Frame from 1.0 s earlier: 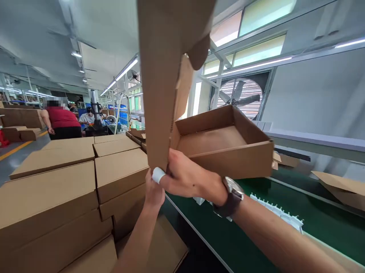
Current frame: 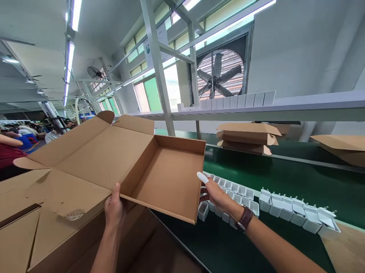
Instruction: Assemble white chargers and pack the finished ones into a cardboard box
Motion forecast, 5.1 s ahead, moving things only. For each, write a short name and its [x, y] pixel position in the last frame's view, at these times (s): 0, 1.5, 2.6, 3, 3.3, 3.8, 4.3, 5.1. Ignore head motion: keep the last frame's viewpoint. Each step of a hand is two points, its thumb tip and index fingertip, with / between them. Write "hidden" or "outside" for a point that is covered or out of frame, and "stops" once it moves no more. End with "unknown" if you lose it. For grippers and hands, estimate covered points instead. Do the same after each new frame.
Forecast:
open cardboard box with hinged lid: [145, 167] [165, 172] [167, 174] [166, 174] [167, 172] [167, 173] [172, 174] [171, 169]
left hand: [118, 183]/[123, 185] [129, 158]/[128, 158] [133, 159]/[126, 154] [125, 156]/[117, 153] [131, 162]/[106, 148] [127, 157]/[126, 159] [134, 149]/[133, 146] [159, 172]/[156, 162]
right hand: [196, 173]/[193, 175] [190, 180]/[192, 176] [189, 201]/[193, 197] [203, 230]/[200, 219] [218, 262]/[214, 251] [199, 216]/[191, 210] [187, 216]/[184, 218] [198, 262]/[198, 258]

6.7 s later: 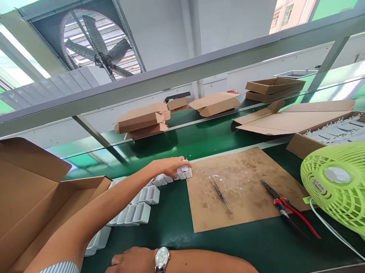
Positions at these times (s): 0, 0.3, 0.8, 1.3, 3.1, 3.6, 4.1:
bunch of white chargers: [182, 172] [181, 197] [167, 231] [171, 232] hidden [58, 196] [44, 204]
left hand: [174, 177]/[189, 168] [168, 197]/[188, 196] [158, 242]/[189, 218] [173, 224]/[183, 232] unknown

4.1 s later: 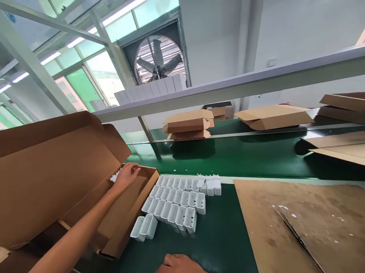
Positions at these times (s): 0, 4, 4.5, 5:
bunch of white chargers: [209, 185] [111, 188] [111, 189] hidden
left hand: [142, 168]/[142, 166] [114, 196]/[107, 195] [110, 196]/[106, 194] unknown

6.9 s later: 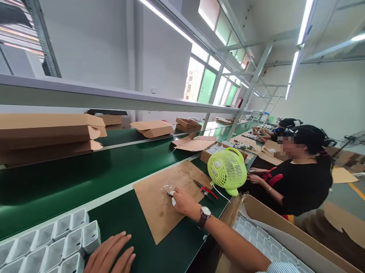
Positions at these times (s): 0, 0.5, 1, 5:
metal tweezers: [169, 193] [164, 189] [156, 186] hidden
right hand: [176, 200]/[173, 199] [169, 200]/[166, 197] [162, 191]/[157, 191] unknown

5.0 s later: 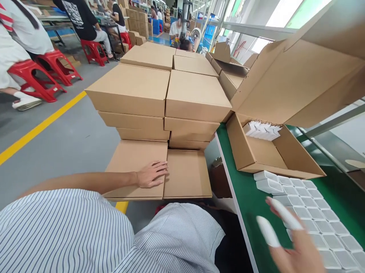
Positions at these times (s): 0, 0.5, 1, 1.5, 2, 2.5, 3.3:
right hand: [256, 219]/[261, 196] [238, 210]/[239, 193] [240, 215]/[236, 198] [240, 221]/[233, 214] [238, 218]/[233, 203] stops

